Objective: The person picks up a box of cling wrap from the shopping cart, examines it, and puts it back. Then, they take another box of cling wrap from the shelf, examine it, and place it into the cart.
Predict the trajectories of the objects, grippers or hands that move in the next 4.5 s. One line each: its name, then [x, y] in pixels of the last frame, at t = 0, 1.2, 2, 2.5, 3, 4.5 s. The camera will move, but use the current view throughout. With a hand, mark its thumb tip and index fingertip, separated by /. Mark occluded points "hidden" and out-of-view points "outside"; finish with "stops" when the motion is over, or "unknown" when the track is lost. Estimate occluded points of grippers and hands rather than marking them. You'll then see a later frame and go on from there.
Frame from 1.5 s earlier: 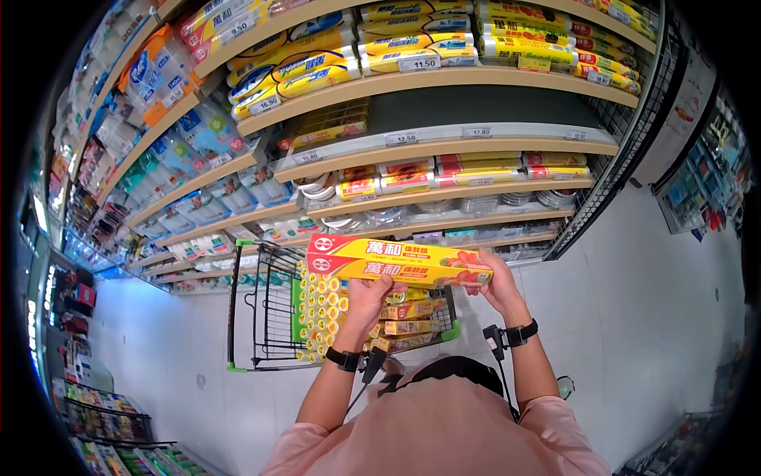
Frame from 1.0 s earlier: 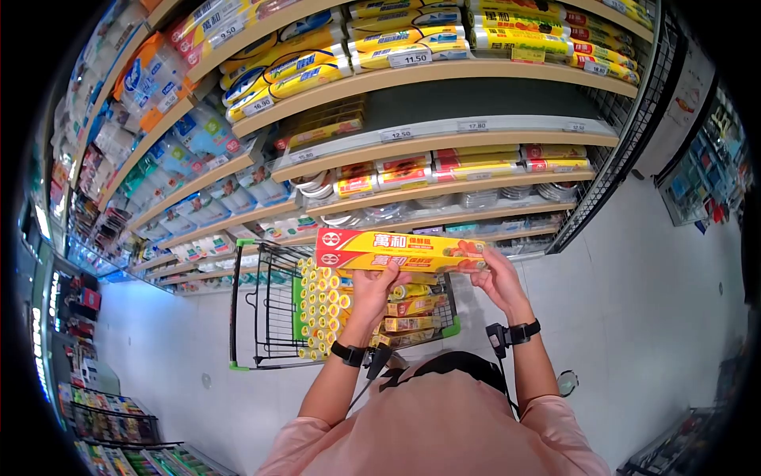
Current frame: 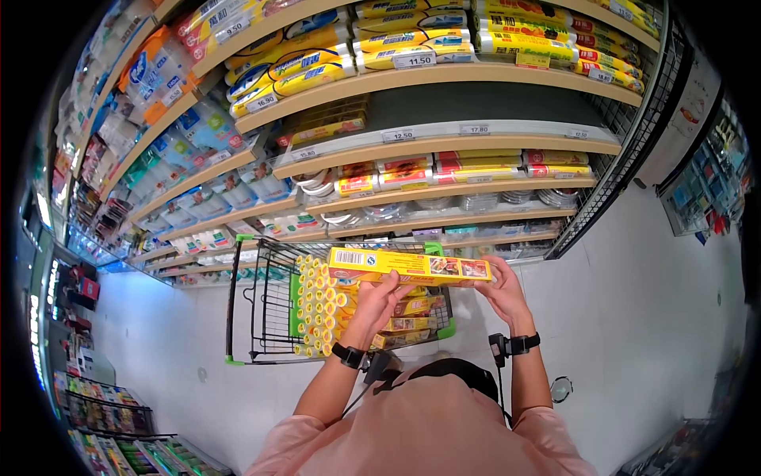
long yellow cling wrap box: [410, 267] [364, 236] [322, 135] [326, 144] [330, 143] [323, 140]
left hand: [394, 272]/[397, 264] [337, 240]/[339, 229] [307, 175]/[297, 157] [309, 179]/[303, 161] [308, 180]/[300, 162] [323, 198]/[315, 177]
right hand: [475, 286]/[482, 259] [416, 254]/[420, 218] [349, 124]/[362, 116] [350, 137]/[367, 120] [356, 134]/[366, 119] [414, 282]/[411, 282]

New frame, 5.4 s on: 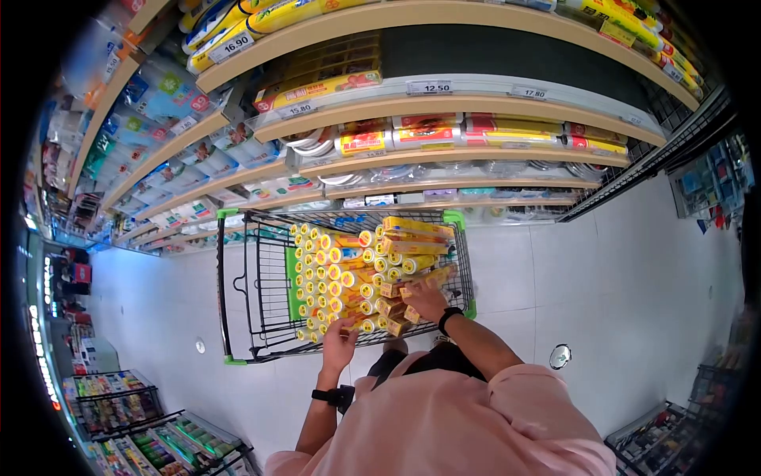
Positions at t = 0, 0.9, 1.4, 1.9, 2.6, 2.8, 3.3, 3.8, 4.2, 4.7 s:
long yellow cling wrap box: [421, 284] [466, 269] [449, 282] [453, 286] [452, 281] [456, 287] [451, 287] [446, 283] [471, 287] [470, 286]
left hand: [356, 331]/[351, 323] [421, 311]/[425, 308] [418, 290]/[428, 276] [422, 299]/[423, 285] [412, 284]/[416, 282] [423, 294]/[426, 278] [414, 302]/[416, 279] [398, 284]/[400, 269] [419, 296]/[428, 277] [405, 287]/[423, 274]
right hand: [415, 306]/[406, 302] [519, 258]/[516, 246] [523, 282]/[509, 267] [530, 293]/[519, 275] [517, 303]/[518, 265] [536, 288]/[529, 262] [543, 280]/[526, 260] [533, 295]/[529, 259] [553, 284]/[546, 263] [537, 313]/[541, 272]

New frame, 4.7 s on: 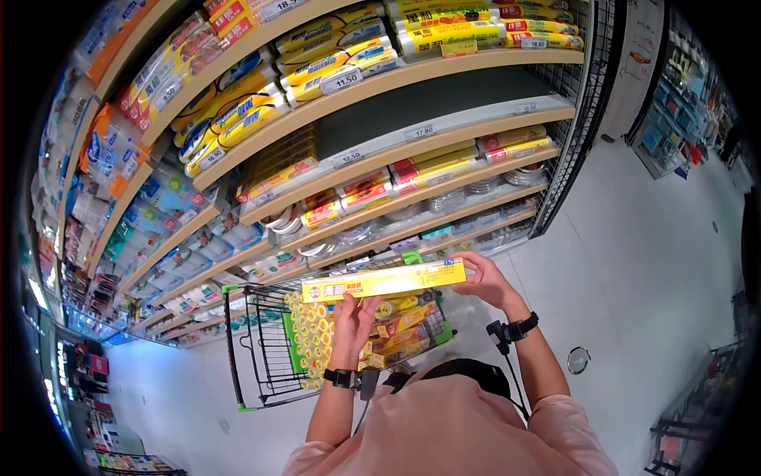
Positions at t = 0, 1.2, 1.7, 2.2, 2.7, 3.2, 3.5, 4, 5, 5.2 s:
long yellow cling wrap box: [384, 281] [385, 298] [369, 304] [391, 289] [371, 272] [334, 260] [311, 230] [273, 177] [277, 187] [277, 187]
left hand: [342, 294]/[358, 286] [349, 315]/[346, 300] [325, 309]/[335, 307] [358, 300]/[383, 305] [327, 293]/[344, 290] [291, 275]/[293, 266] [262, 249]/[259, 247] [237, 206]/[229, 201] [246, 206]/[239, 200] [248, 207]/[244, 203]
right hand: [455, 292]/[449, 259] [453, 289]/[445, 282] [428, 309]/[417, 280] [394, 306]/[393, 274] [415, 265]/[415, 244] [389, 240]/[390, 226] [359, 216]/[366, 198] [303, 163]/[312, 144] [302, 164]/[314, 158] [305, 163]/[315, 156]

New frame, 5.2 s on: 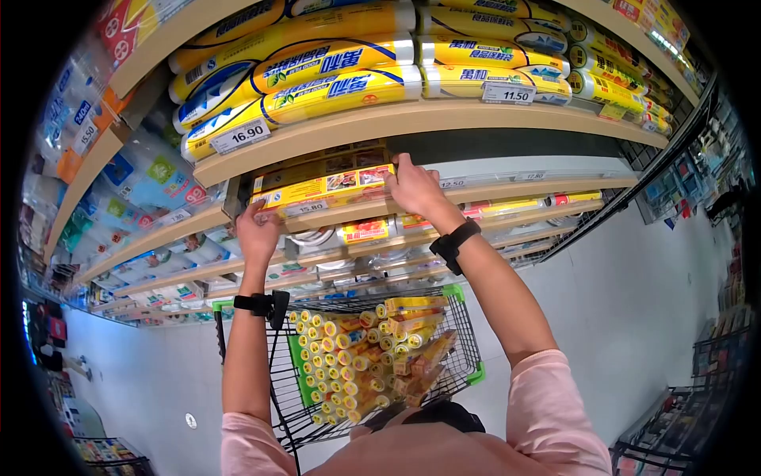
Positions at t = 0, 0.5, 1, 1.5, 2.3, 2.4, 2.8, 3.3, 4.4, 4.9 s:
long yellow cling wrap box: hidden hidden [446, 359] [446, 359] [455, 358] [469, 353] [507, 363] [487, 377] [506, 388] [505, 389]
left hand: [273, 215]/[264, 205] [282, 249]/[267, 235] [376, 377]/[378, 377] [384, 417]/[388, 418] [387, 407]/[393, 407] [396, 403]/[399, 399] [467, 382]/[446, 360] [459, 370]/[444, 361] [431, 405]/[435, 379] [434, 393]/[438, 370]
right hand: [389, 175]/[399, 166] [459, 231]/[458, 225] [471, 364]/[471, 360] [440, 371]/[435, 358] [453, 354]/[454, 336] [465, 350]/[471, 328] [514, 351]/[527, 325] [507, 374]/[513, 342] [543, 370]/[547, 338] [548, 375]/[552, 338]

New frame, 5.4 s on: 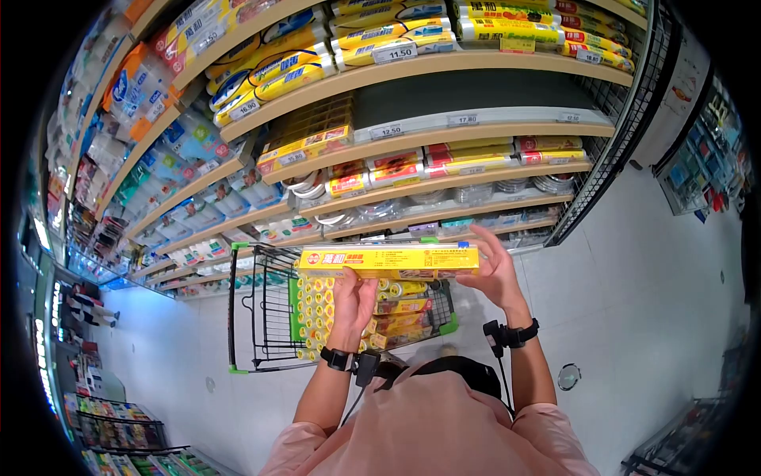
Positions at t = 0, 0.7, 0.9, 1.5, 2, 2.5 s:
long yellow cling wrap box: [388, 261] [399, 265] [395, 274] [379, 262] [368, 259] [348, 238]
left hand: [342, 268]/[351, 253] [354, 271]/[371, 266] [367, 277]/[385, 271] [342, 270]/[356, 261] [339, 272]/[346, 259] [318, 246]/[329, 241]
right hand: [459, 279]/[469, 231] [439, 287]/[444, 244] [408, 303]/[405, 259] [458, 264]/[452, 234] [443, 257]/[442, 227] [415, 248]/[418, 224]

